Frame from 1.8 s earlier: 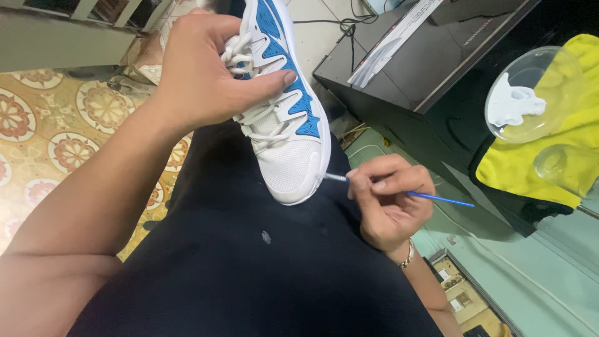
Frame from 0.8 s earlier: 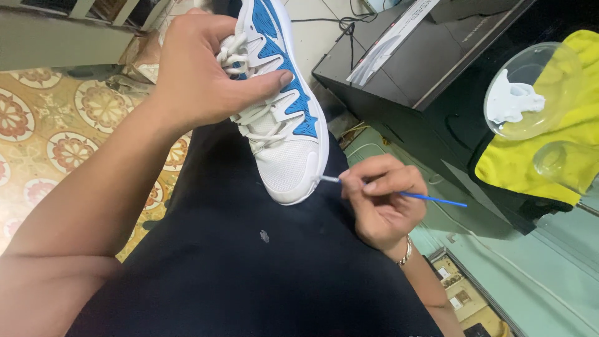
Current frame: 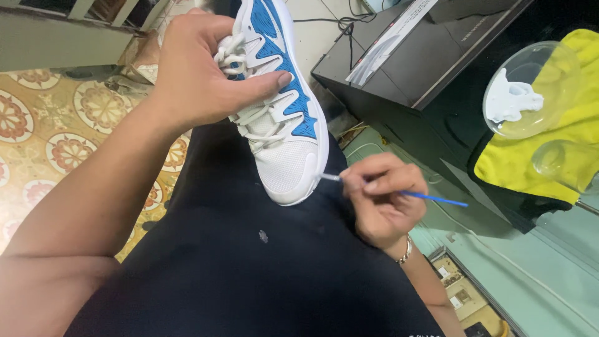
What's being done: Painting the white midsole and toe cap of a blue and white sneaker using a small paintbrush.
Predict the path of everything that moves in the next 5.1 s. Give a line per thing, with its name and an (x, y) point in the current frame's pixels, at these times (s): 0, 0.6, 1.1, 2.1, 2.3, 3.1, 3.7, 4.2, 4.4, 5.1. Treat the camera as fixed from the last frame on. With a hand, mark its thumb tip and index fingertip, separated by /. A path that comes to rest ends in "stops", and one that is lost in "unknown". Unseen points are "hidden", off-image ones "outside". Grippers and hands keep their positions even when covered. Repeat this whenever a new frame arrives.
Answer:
small blue paintbrush: (392, 191) (393, 187) (391, 187) (382, 197) (381, 201) (564, 168) (555, 161) (551, 159) (550, 159) (410, 174)
left hand: (282, 78)/(271, 61) (280, 79)/(271, 64) (279, 81)/(269, 67) (273, 78)/(264, 62) (271, 77)/(263, 61) (272, 66)/(265, 62) (280, 76)/(274, 69) (280, 75)/(274, 68) (278, 74)/(272, 67) (283, 72)/(273, 68)
right hand: (350, 180)/(375, 187) (349, 177)/(374, 184) (347, 175)/(373, 181) (340, 182)/(367, 189) (337, 186)/(364, 191) (570, 147)/(581, 159) (539, 131)/(556, 147) (538, 131)/(553, 146) (535, 128)/(549, 142) (382, 155)/(413, 163)

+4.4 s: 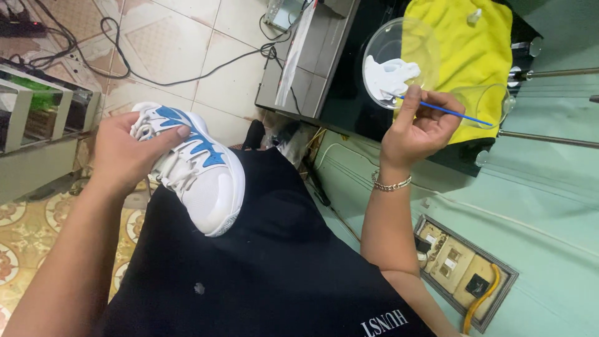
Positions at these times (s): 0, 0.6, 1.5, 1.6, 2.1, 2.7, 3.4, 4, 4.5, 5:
small blue paintbrush: (438, 109) (312, 176) (291, 184) (290, 182) (290, 188) (291, 184) (293, 178) (292, 174) (288, 184) (290, 180)
right hand: (415, 88)/(432, 96) (286, 169)/(311, 166) (262, 183)/(284, 178) (258, 183)/(280, 179) (257, 189)/(279, 185) (257, 186)/(279, 184) (261, 180)/(282, 179) (262, 177)/(281, 176) (256, 187)/(275, 183) (257, 180)/(277, 176)

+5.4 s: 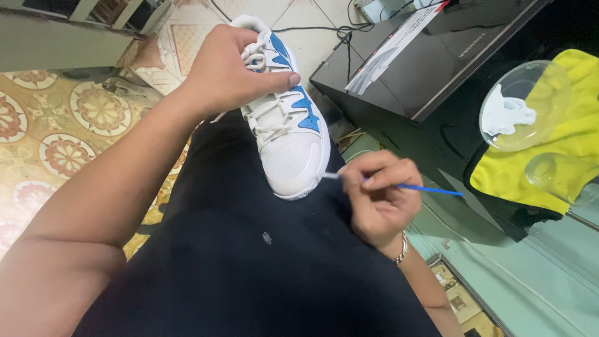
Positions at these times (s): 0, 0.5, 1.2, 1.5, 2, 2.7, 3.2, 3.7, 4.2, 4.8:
blue and white sneaker: (285, 112) (284, 109) (278, 107) (278, 107) (278, 106) (278, 106) (275, 104) (272, 105) (271, 119) (284, 119)
small blue paintbrush: (390, 184) (386, 194) (391, 197) (389, 197) (396, 189) (395, 184) (390, 194) (388, 199) (588, 195) (557, 177)
left hand: (292, 84)/(277, 73) (291, 81)/(273, 70) (285, 77)/(262, 71) (284, 76)/(261, 69) (284, 76)/(261, 69) (283, 75)/(260, 66) (280, 75)/(259, 66) (280, 75)/(261, 68) (256, 102)/(247, 82) (284, 103)/(276, 86)
right hand: (346, 173)/(373, 180) (344, 181)/(369, 188) (348, 179)/(374, 188) (347, 180)/(372, 189) (353, 174)/(375, 184) (356, 169)/(379, 179) (347, 177)/(372, 187) (347, 181)/(373, 191) (578, 167)/(591, 185) (539, 144)/(552, 160)

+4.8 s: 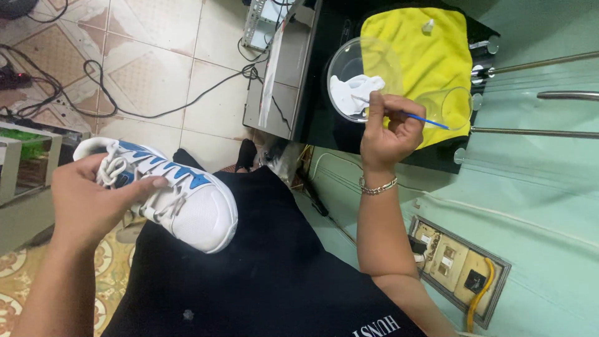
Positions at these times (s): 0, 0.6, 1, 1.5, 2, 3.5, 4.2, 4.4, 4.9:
blue and white sneaker: (168, 192) (139, 182) (119, 194) (105, 200) (98, 206) (101, 198) (99, 199) (102, 199) (104, 198)
small blue paintbrush: (402, 112) (350, 176) (283, 198) (275, 195) (276, 205) (279, 210) (278, 205) (275, 214) (283, 203)
left hand: (158, 182)/(145, 171) (128, 161)/(104, 159) (110, 169)/(80, 170) (95, 175)/(62, 180) (86, 181)/(63, 179) (89, 179)/(56, 187) (88, 181)/(56, 190) (92, 182)/(58, 190) (93, 185)/(57, 194)
right hand: (375, 95)/(391, 102) (332, 161)/(352, 169) (254, 198)/(276, 191) (242, 199)/(266, 193) (241, 207)/(264, 202) (244, 207)/(268, 204) (240, 208)/(263, 203) (242, 209)/(265, 204) (247, 202)/(271, 199)

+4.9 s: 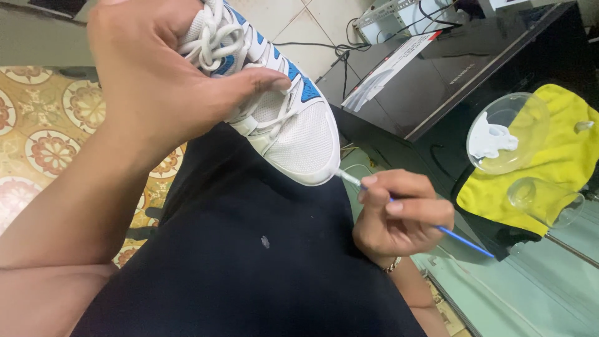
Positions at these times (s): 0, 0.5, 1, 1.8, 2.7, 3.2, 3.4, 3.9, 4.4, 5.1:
blue and white sneaker: (264, 95) (263, 102) (258, 101) (246, 98) (248, 96) (247, 95) (247, 92) (245, 86) (237, 85) (239, 87)
small blue paintbrush: (414, 213) (420, 202) (407, 225) (408, 225) (396, 225) (408, 227) (399, 235) (386, 188) (374, 178) (384, 188)
left hand: (267, 77)/(230, 63) (270, 78)/(225, 62) (269, 72)/(232, 56) (263, 73)/(229, 56) (263, 70)/(231, 55) (261, 68)/(231, 55) (262, 61)/(230, 51) (262, 52)/(229, 43) (252, 54)/(225, 45) (254, 59)/(224, 52)
right hand: (372, 188)/(401, 201) (381, 183)/(409, 197) (372, 197)/(404, 211) (367, 194)/(398, 209) (358, 198)/(389, 212) (363, 201)/(392, 214) (366, 211)/(395, 217) (331, 165)/(343, 171) (346, 167)/(334, 163) (335, 164)/(348, 174)

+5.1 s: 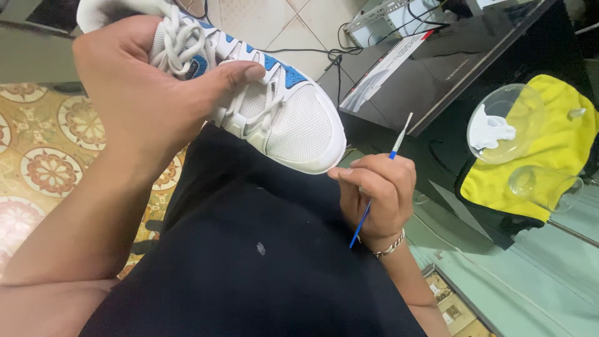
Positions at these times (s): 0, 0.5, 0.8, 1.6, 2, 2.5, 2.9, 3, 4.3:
blue and white sneaker: (234, 92) (235, 77) (290, 68) (360, 79) (358, 91) (361, 74) (343, 65) (335, 64) (320, 71)
small blue paintbrush: (381, 181) (382, 171) (424, 188) (536, 216) (521, 208) (534, 214) (496, 138) (489, 134) (483, 132)
left hand: (248, 64)/(218, 59) (253, 66)/(227, 62) (248, 50)/(247, 49) (323, 97)/(344, 94) (329, 114)/(345, 104) (336, 118)/(342, 109) (328, 119)/(330, 82) (322, 118)/(324, 79) (310, 120)/(309, 81)
right hand: (332, 161)/(345, 170) (342, 153)/(353, 152) (397, 175)/(407, 180) (533, 200)/(545, 212) (515, 190)/(528, 198) (540, 196)/(544, 207) (484, 107)/(511, 128) (469, 92)/(501, 114) (447, 82)/(486, 102)

